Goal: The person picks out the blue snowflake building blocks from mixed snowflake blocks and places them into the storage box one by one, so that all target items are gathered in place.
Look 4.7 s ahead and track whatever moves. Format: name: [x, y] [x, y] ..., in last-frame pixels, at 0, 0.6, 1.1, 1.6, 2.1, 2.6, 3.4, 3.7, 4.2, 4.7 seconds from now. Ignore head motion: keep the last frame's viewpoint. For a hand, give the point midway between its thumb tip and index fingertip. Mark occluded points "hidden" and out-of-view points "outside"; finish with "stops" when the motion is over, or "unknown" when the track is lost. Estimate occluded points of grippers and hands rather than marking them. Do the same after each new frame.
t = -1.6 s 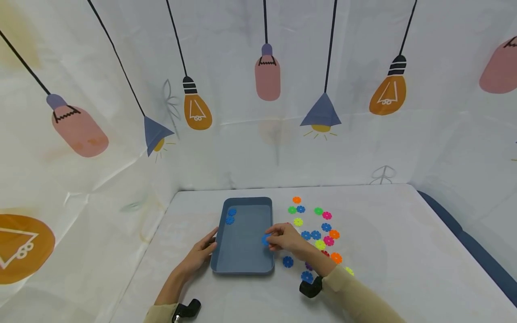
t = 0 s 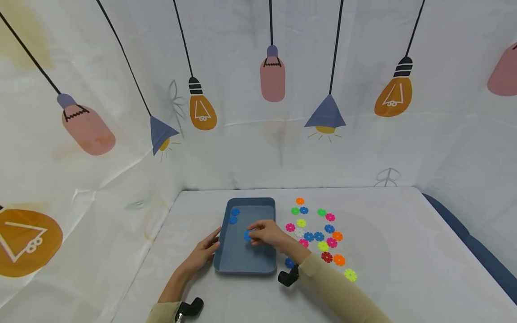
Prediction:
blue snowflake block: [247, 236] [242, 233] [239, 229] [237, 228] [236, 229] [234, 229] stops
right hand: [247, 235] [242, 233] [240, 229] [238, 228] [236, 229] stops

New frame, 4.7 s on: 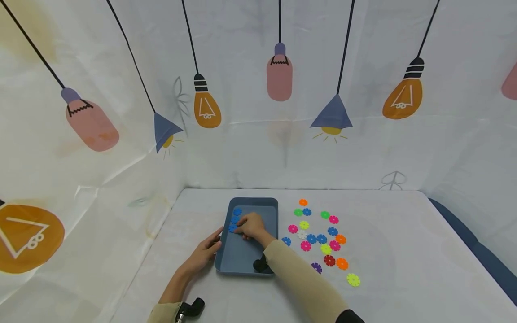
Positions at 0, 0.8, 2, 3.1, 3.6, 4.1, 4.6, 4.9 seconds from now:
right hand: [235, 232] [243, 226] [291, 236] [288, 243] [287, 244] [287, 245] [287, 243] [287, 239]

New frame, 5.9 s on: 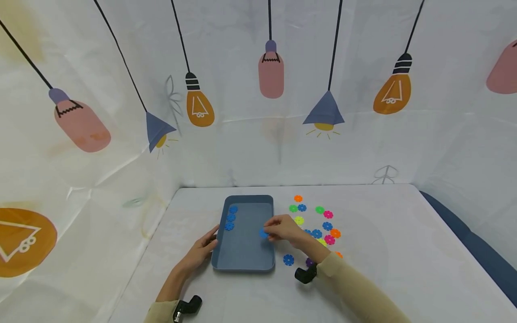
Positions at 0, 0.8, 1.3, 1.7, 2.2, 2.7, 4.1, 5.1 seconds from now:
blue snowflake block: [264, 233] [247, 234] [241, 234] [237, 235] [232, 235] [230, 235] stops
right hand: [265, 231] [247, 232] [239, 231] [236, 233] [233, 234] stops

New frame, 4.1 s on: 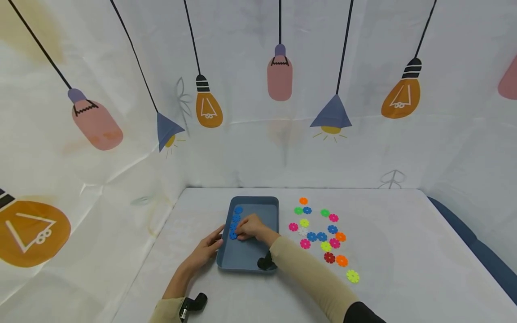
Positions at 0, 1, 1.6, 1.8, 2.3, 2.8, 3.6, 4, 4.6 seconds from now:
right hand: [235, 235] [235, 235] [235, 235] [235, 235] [235, 236] [236, 235] [271, 244] [287, 248] [292, 256]

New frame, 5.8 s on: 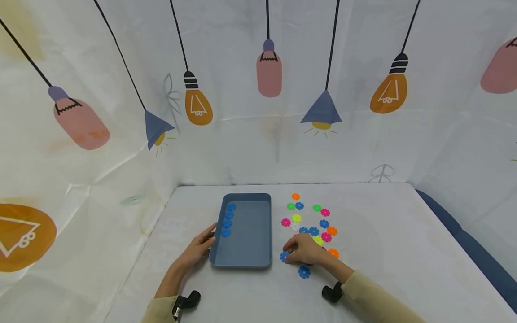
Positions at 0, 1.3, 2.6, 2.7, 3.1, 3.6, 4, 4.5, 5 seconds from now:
blue snowflake block: [285, 257] [276, 252] [256, 249] [254, 248] [247, 249] [238, 246] [233, 242] [231, 236] [229, 236]
right hand: [284, 260] [277, 252] [255, 247] [253, 247] [246, 247] [236, 245] [231, 241] [229, 235] [228, 235]

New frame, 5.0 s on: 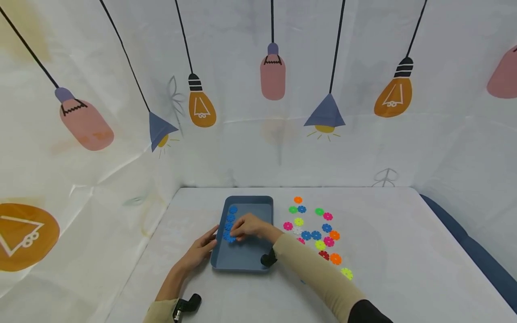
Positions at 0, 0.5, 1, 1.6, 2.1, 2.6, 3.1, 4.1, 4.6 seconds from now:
right hand: [230, 238] [228, 242] [227, 244] [228, 245] [229, 245] [236, 232] [264, 229] [316, 228] [329, 228]

